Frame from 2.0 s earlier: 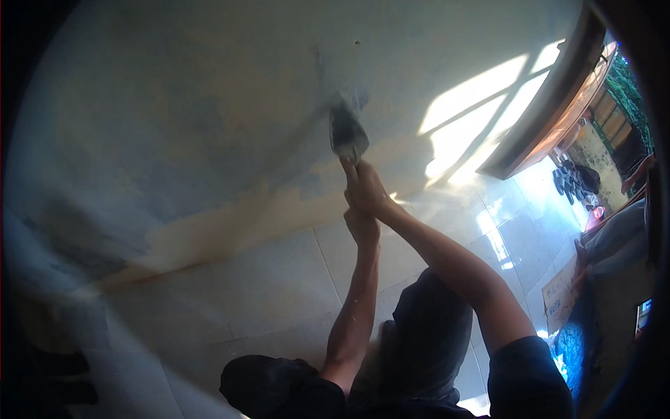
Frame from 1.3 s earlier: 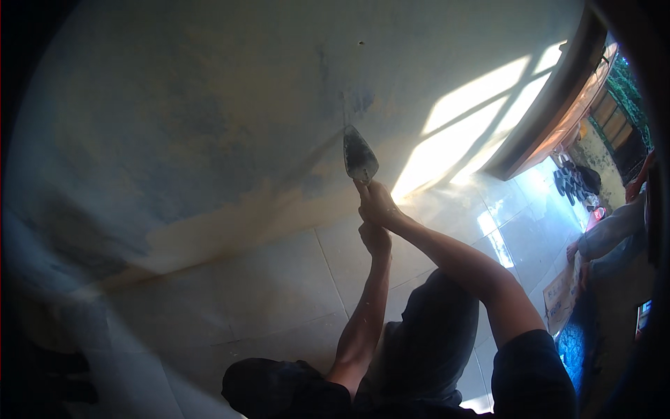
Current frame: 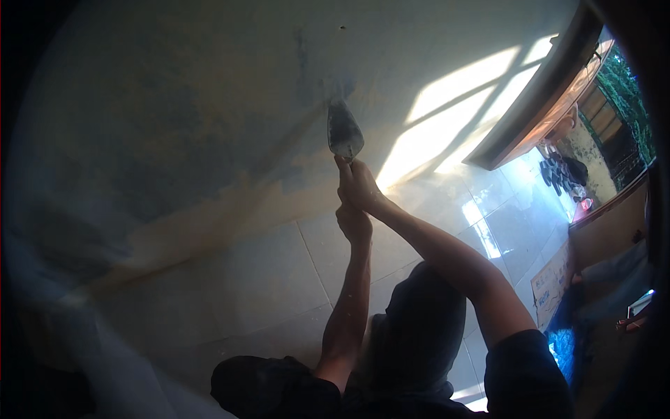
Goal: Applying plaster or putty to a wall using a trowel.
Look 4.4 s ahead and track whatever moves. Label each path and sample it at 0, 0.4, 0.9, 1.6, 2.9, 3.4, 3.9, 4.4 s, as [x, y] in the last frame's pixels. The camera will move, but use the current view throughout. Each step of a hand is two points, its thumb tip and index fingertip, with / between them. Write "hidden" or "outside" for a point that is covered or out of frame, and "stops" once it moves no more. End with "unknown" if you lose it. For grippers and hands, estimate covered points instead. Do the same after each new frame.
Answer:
pointed metal trowel: [345, 139] [349, 143] [348, 155] [335, 148] [371, 142] [355, 145] [341, 138] [341, 125]
left hand: [353, 193]/[359, 203] [359, 194]/[361, 202] [354, 202]/[352, 208] [354, 200]/[351, 204] [377, 195]/[379, 203] [370, 195]/[372, 202] [359, 190]/[364, 200] [355, 183]/[362, 193]
right hand: [339, 158]/[343, 177] [341, 159]/[346, 178] [341, 166]/[344, 183] [336, 161]/[336, 174] [362, 157]/[366, 183] [352, 157]/[358, 176] [343, 156]/[343, 167] [344, 150]/[346, 159]

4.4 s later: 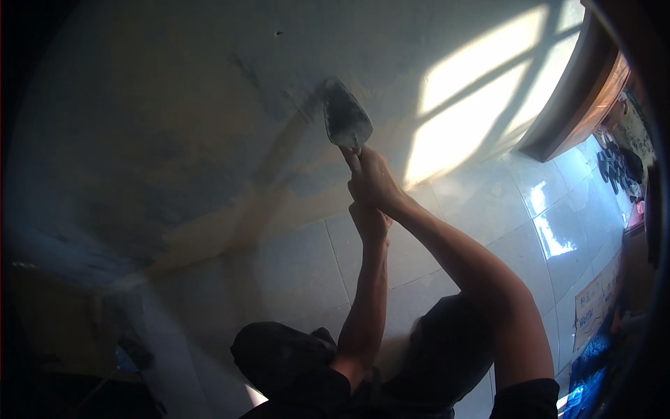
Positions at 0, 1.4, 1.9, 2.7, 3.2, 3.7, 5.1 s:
pointed metal trowel: [349, 126] [352, 147] [347, 145] [349, 146] [355, 155] [356, 141] [360, 138]
left hand: [371, 186]/[380, 196] [365, 199]/[384, 190] [344, 200]/[364, 184] [342, 206]/[376, 203] [365, 201]/[392, 208] [366, 188]/[384, 208] [372, 185]/[389, 198]
right hand: [348, 154]/[356, 162] [351, 159]/[356, 168] [346, 164]/[352, 171] [345, 165]/[351, 179] [355, 181]/[363, 181] [354, 168]/[357, 170] [357, 166]/[362, 165]

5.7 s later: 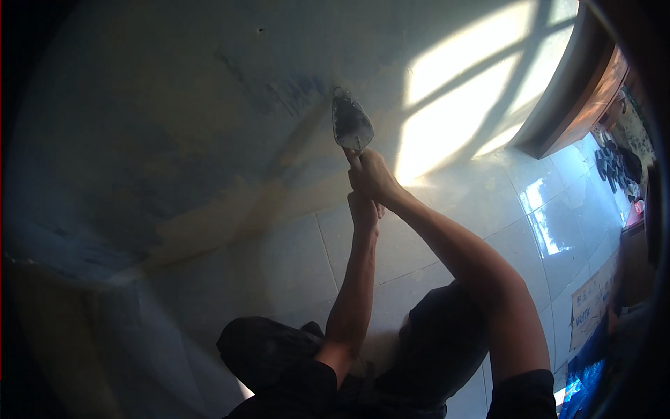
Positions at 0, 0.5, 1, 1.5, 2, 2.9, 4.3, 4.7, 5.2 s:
pointed metal trowel: [353, 130] [349, 133] [362, 138] [358, 133] [354, 115] [352, 122] [353, 111] [365, 126] [356, 129]
left hand: [363, 176]/[379, 200] [354, 179]/[375, 200] [369, 179]/[385, 200] [360, 177]/[383, 199] [350, 165]/[372, 189] [343, 172]/[358, 182] [362, 166]/[381, 179] [374, 175]/[397, 188] [372, 178]/[386, 196]
right hand: [348, 149]/[353, 167] [344, 157]/[350, 169] [355, 164]/[360, 167] [355, 164]/[353, 154] [347, 145]/[349, 149] [341, 143]/[349, 166] [344, 139]/[355, 155] [358, 148]/[372, 165] [359, 158]/[362, 170]

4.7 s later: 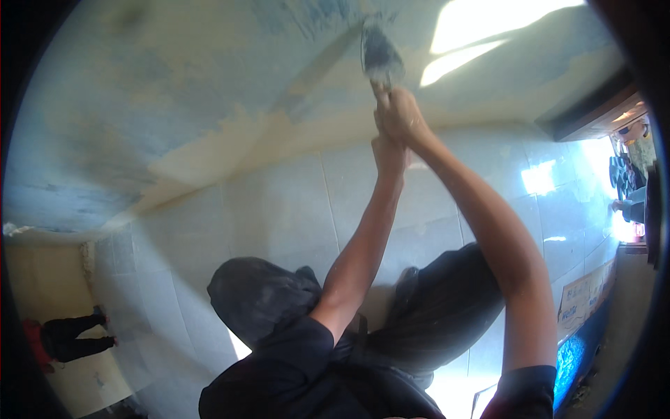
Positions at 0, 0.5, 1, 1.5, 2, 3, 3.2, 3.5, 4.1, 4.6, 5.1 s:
pointed metal trowel: [382, 64] [371, 65] [379, 74] [373, 64] [368, 56] [368, 60] [370, 62] [376, 80] [371, 68] [355, 58] [364, 55]
left hand: [385, 116]/[407, 134] [383, 118]/[395, 140] [382, 121]/[398, 143] [385, 117]/[395, 137] [382, 115]/[391, 136] [379, 113]/[392, 136] [378, 113]/[391, 137] [388, 122]/[400, 141] [382, 115]/[394, 135] [367, 109]/[378, 129] [372, 111]/[383, 134]
right hand: [373, 84]/[385, 105] [371, 96]/[373, 109] [372, 90]/[381, 112] [367, 85]/[376, 105] [365, 83]/[374, 104] [362, 83]/[374, 105] [365, 89]/[375, 105] [371, 97]/[379, 111] [368, 86]/[372, 101] [351, 80]/[356, 96] [360, 76]/[364, 95]

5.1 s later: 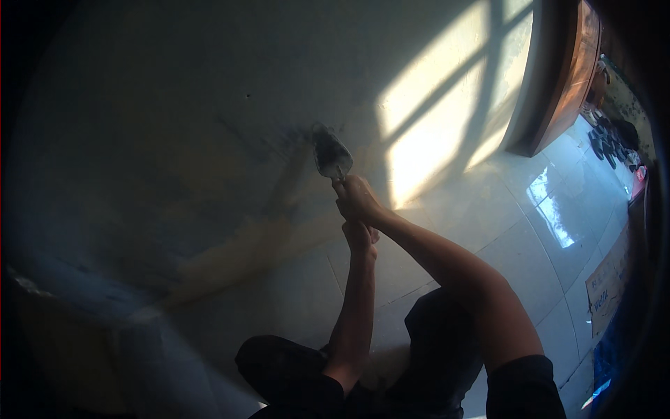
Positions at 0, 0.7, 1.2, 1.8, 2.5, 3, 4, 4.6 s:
pointed metal trowel: [333, 159] [331, 158] [327, 160] [332, 164] [330, 161] [323, 147] [328, 163] [336, 174]
left hand: [352, 204]/[365, 220] [347, 201]/[360, 220] [342, 201]/[358, 219] [349, 207]/[366, 225] [349, 207]/[363, 225] [340, 199]/[358, 219] [343, 206]/[363, 227] [339, 216]/[368, 230]
right hand: [333, 180]/[341, 194] [329, 178]/[338, 193] [327, 178]/[335, 195] [330, 181]/[338, 196] [335, 187]/[340, 193] [323, 171]/[334, 191] [328, 183]/[340, 199] [334, 192]/[350, 207]

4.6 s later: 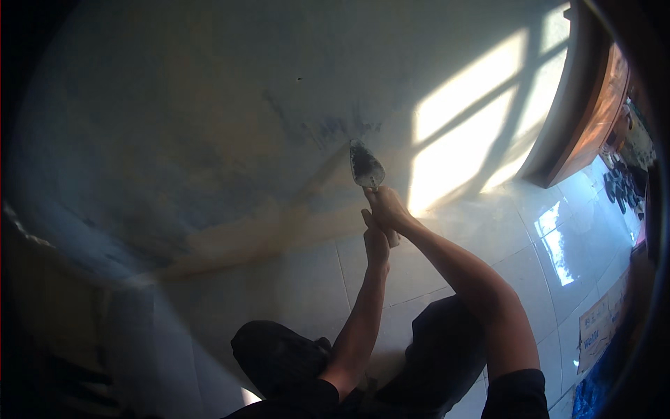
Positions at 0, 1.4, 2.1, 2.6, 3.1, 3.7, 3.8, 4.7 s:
pointed metal trowel: [367, 171] [430, 147] [416, 151] [412, 126] [425, 149] [417, 144] [418, 143] [430, 145]
left hand: [364, 212]/[388, 230] [173, 108]/[157, 116] [182, 108]/[155, 124] [182, 109]/[159, 123] [184, 109]/[161, 123] [181, 111]/[159, 124] [183, 110]/[160, 123] [178, 113]/[158, 125]
right hand: [363, 187]/[374, 205] [440, 178]/[438, 183] [417, 171]/[421, 185] [412, 146]/[415, 161] [423, 171]/[426, 188] [413, 165]/[416, 184] [415, 163]/[418, 182] [430, 165]/[435, 178]

